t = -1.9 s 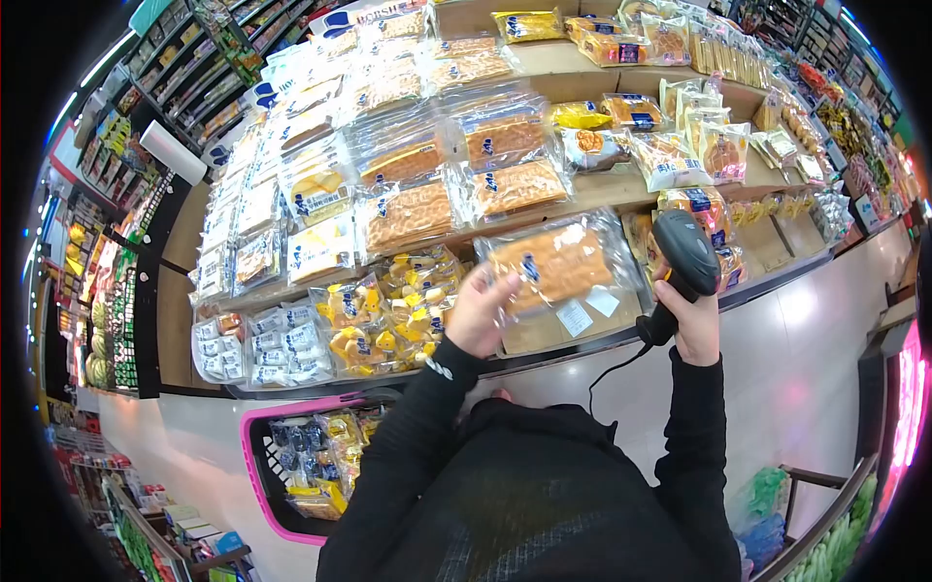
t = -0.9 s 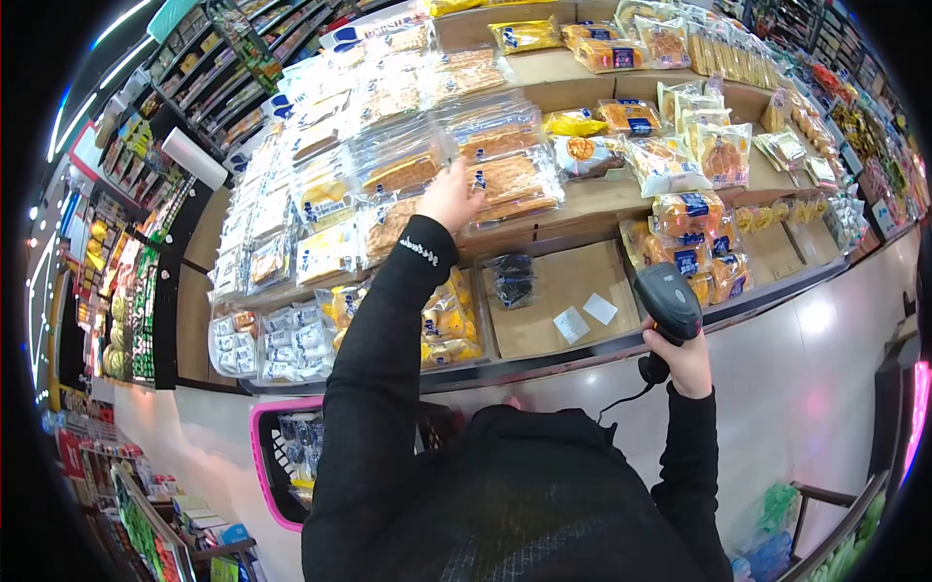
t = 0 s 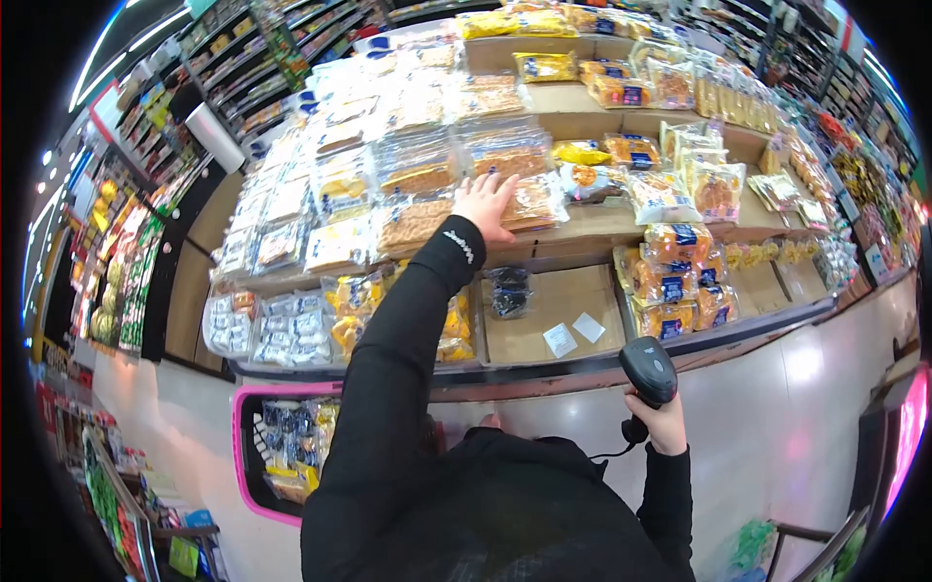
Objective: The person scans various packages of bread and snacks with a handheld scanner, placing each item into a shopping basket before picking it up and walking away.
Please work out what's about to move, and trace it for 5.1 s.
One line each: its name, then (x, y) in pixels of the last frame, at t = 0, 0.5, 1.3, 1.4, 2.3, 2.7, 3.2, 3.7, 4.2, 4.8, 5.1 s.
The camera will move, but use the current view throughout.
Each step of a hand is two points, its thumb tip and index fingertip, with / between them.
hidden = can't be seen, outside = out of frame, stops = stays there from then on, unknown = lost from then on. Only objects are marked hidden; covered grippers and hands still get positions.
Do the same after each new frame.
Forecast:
black handheld barcode scanner: (648, 374) (557, 402) (446, 466) (435, 468) (434, 488) (402, 483) (428, 471) (553, 450) (565, 440) (545, 385) (586, 316)
clear pack of flat golden bread: hidden (270, 485) (268, 483) (269, 481) (275, 477) (264, 480) (353, 471) (512, 397) (549, 381) (524, 327) (540, 342)
left hand: (509, 238)/(515, 175) (408, 373)/(401, 356) (297, 488)/(301, 493) (299, 489)/(303, 493) (291, 474)/(290, 481) (267, 489)/(271, 490) (329, 486)/(335, 494) (475, 404)/(485, 404) (519, 393)/(532, 391) (499, 343)/(514, 346) (510, 350)/(515, 342)
right hand: (628, 400)/(634, 385) (554, 433)/(550, 414) (453, 495)/(448, 476) (440, 497)/(437, 479) (435, 515)/(434, 495) (410, 508)/(401, 479) (454, 485)/(429, 462) (557, 474)/(561, 434) (579, 446)/(583, 418) (558, 400)/(555, 363) (575, 364)/(577, 314)

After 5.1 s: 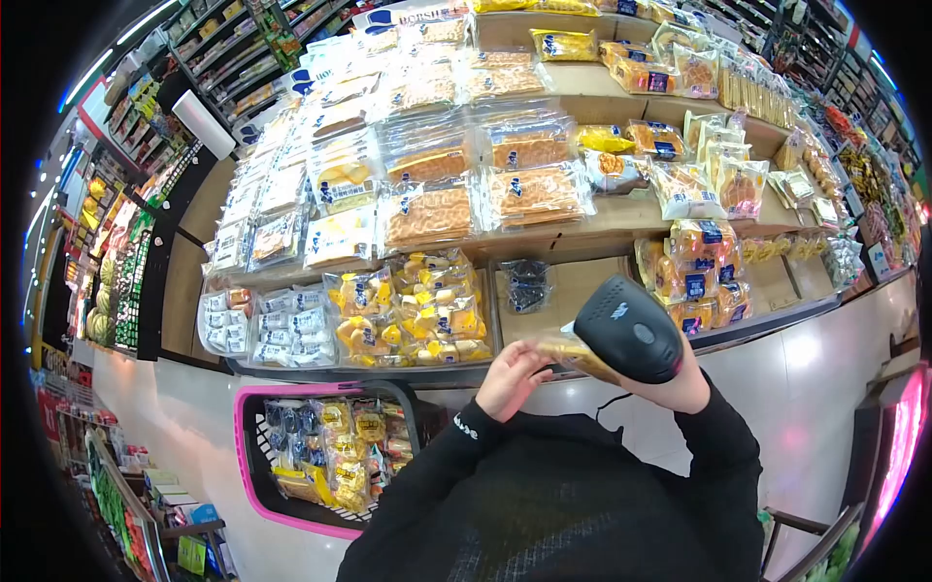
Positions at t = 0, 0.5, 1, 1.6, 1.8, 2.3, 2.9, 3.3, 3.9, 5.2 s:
black handheld barcode scanner: (629, 332) (712, 274) (711, 325) (707, 372) (711, 386) (621, 416) (497, 460) (472, 457) (456, 457) (622, 451)
clear pack of flat golden bread: (574, 354) (591, 300) (551, 176) (534, 179) (535, 184) stops
clear pack of flat golden bread: hidden hidden hidden hidden hidden hidden (291, 483) (284, 479) (282, 481) (624, 387)
left hand: (536, 355)/(540, 346) (517, 293)/(536, 289) (498, 153)/(503, 162) (479, 166)/(477, 176) (475, 165)/(469, 166) (429, 299)/(426, 292) (318, 481)/(321, 483) (303, 474)/(304, 484) (280, 485)/(283, 484) (595, 414)/(610, 411)
right hand: (616, 381)/(619, 329) (675, 310)/(687, 273) (680, 348)/(693, 323) (675, 395)/(688, 371) (678, 407)/(692, 387) (607, 444)/(612, 424) (502, 483)/(495, 461) (479, 483)/(475, 462) (463, 481)/(455, 458) (627, 462)/(637, 437)

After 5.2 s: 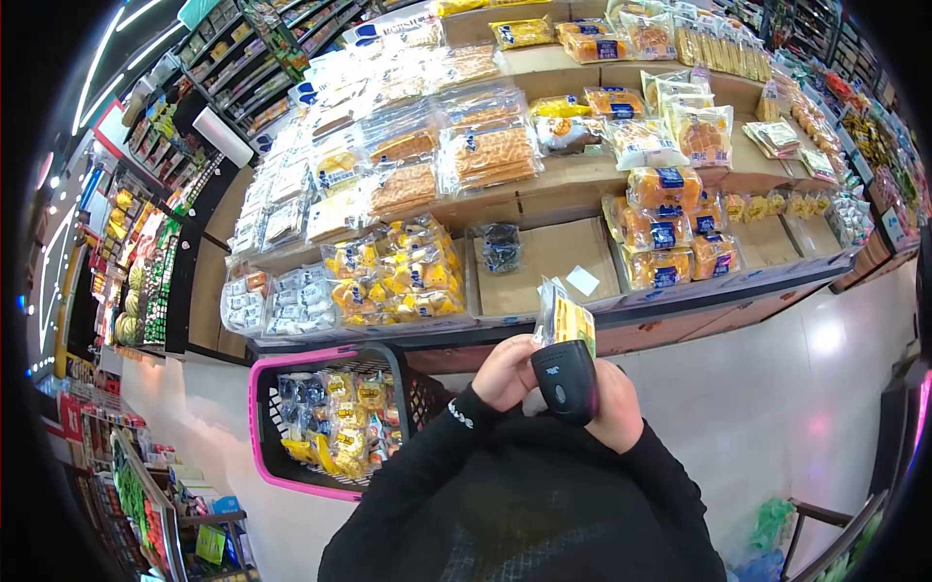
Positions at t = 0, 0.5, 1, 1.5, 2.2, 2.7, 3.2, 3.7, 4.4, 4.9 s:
black handheld barcode scanner: (565, 381) (528, 312) (519, 226) (567, 184) (547, 208) (554, 224) (567, 261) (603, 316) (543, 349) (553, 306)
clear pack of flat golden bread: (565, 316) (515, 279) (522, 285) (509, 255) (397, 175) (404, 183) stops
left hand: (537, 342)/(552, 341) (491, 295)/(508, 299) (478, 299)/(488, 289) (439, 259)/(446, 254) (356, 162)/(361, 164) (367, 172)/(366, 183) (368, 171)/(363, 178) (351, 188)/(338, 182) (355, 201)/(353, 199) (368, 180)/(368, 183)
right hand: (575, 397)/(578, 365) (532, 335)/(532, 300) (509, 269)/(514, 228) (536, 224)/(544, 188) (521, 236)/(527, 213) (529, 254)/(534, 234) (544, 292)/(550, 268) (579, 343)/(584, 321) (530, 379)/(534, 361) (535, 334)/(540, 323)

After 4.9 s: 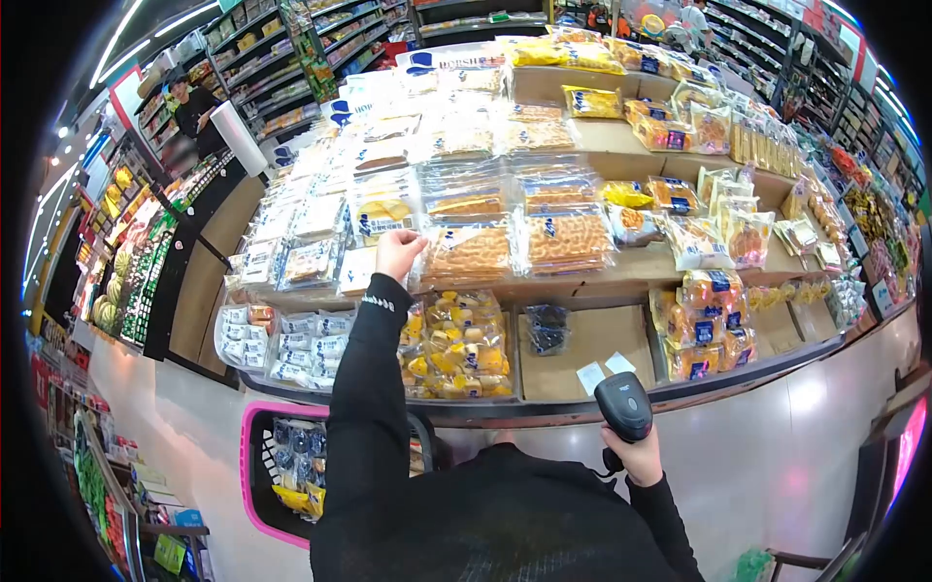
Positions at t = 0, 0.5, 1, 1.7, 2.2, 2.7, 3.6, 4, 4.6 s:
black handheld barcode scanner: (623, 407) (590, 361) (619, 325) (615, 309) (608, 316) (632, 344) (640, 333) (631, 326) (633, 348)
clear pack of flat golden bread: (565, 237) (565, 237) (565, 237) (565, 237) (565, 237) (566, 238) (475, 97) (457, 123) (462, 118)
clear pack of flat golden bread: (466, 249) (435, 193) (461, 77) (468, 92) stops
left hand: (425, 240)/(422, 242) (391, 164)/(392, 166) (422, 64)/(422, 65) (431, 88)/(425, 81) (459, 144)/(459, 144) (525, 233)/(511, 242) (436, 81)/(437, 83) (420, 113)/(417, 120) (487, 217)/(494, 204)
right hand: (604, 432)/(609, 422) (571, 389)/(580, 370) (597, 348)/(608, 330) (592, 325)/(606, 314) (591, 339)/(598, 323) (617, 370)/(625, 346) (621, 356)/(630, 338) (610, 342)/(623, 328) (613, 370)/(624, 350)

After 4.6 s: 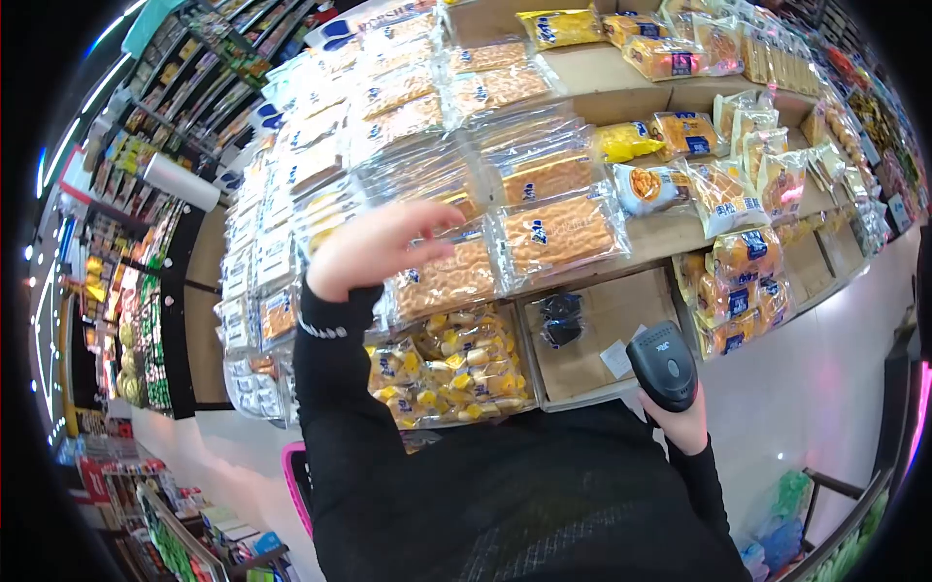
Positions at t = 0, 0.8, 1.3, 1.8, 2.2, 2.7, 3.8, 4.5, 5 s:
black handheld barcode scanner: (663, 367) (651, 383) (632, 377) (608, 432) (561, 460) (490, 479) (576, 451) (673, 414) (654, 429)
left hand: (450, 252)/(456, 224) (401, 340)/(398, 333) (485, 404)/(479, 390) (515, 485)/(509, 473) (429, 525)/(429, 522) (421, 500)/(422, 499) (434, 457)/(427, 454) (544, 398)/(537, 394) (554, 434)/(545, 430)
right hand: (641, 397)/(653, 370) (631, 414)/(636, 393) (622, 415)/(626, 384) (615, 461)/(605, 435) (568, 484)/(559, 463) (497, 503)/(486, 475) (590, 477)/(570, 438) (679, 440)/(669, 408) (665, 454)/(646, 429)

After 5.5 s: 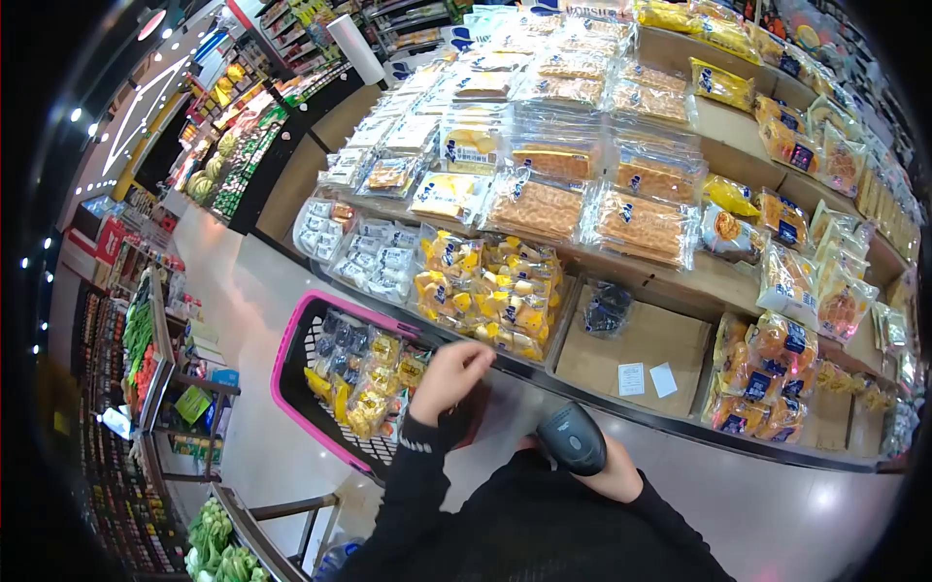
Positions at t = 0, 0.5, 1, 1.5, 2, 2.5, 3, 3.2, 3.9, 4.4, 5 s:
black handheld barcode scanner: (572, 438) (585, 453) (608, 437) (658, 406) (677, 388) (673, 373) (651, 372) (649, 383) (661, 395) (673, 384) (670, 375)
clear pack of flat golden bread: (642, 226) (642, 226) (642, 226) (642, 226) (642, 226) (642, 226) (642, 226) (642, 227) (670, 141) (657, 100) (649, 100)
clear pack of flat golden bread: (536, 205) (537, 206) (528, 169) (588, 61) (654, 71) stops
left hand: (487, 356)/(487, 355) (490, 182)/(483, 183) (482, 134)/(482, 133) (525, 27)/(525, 29) (619, 36)/(616, 35) (634, 40)/(633, 32) (592, 202)/(581, 206) (596, 207)/(585, 207) (626, 104)/(620, 105) (612, 77)/(614, 81) (604, 79)/(601, 77)
right hand: (568, 465)/(569, 437) (569, 479)/(579, 454) (598, 464)/(605, 435) (644, 435)/(656, 402) (650, 403)/(678, 378) (649, 387)/(672, 370) (631, 397)/(651, 367) (631, 407)/(650, 375) (643, 418)/(665, 386) (651, 407)/(676, 377) (650, 396)/(673, 369)

